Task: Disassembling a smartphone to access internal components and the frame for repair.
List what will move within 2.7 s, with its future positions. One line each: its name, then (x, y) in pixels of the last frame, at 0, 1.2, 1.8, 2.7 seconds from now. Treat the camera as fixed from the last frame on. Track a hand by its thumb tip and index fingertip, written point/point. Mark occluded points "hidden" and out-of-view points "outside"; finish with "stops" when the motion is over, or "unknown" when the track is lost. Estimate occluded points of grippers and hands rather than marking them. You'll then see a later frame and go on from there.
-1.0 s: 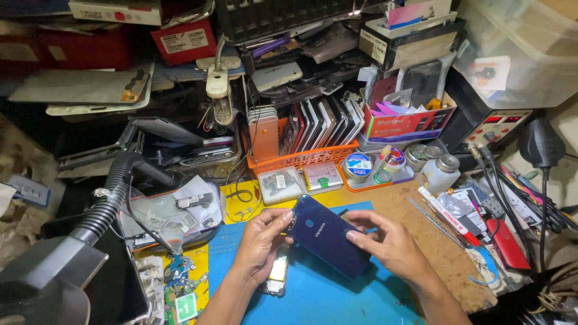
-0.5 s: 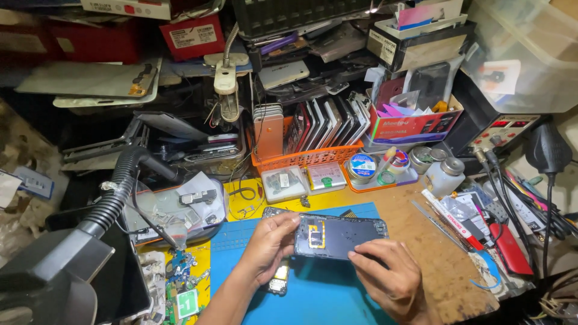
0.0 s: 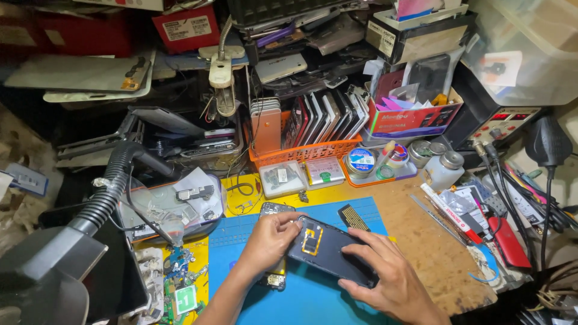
opened smartphone body with exposed battery: (274, 250) (271, 246) (272, 245) (274, 233)
left hand: (301, 222)/(307, 217) (290, 238)/(250, 218) (276, 217)/(258, 220) (272, 201)/(253, 213)
right hand: (341, 281)/(345, 251) (347, 251)/(351, 254) (347, 251)/(347, 244) (335, 296)/(330, 286)

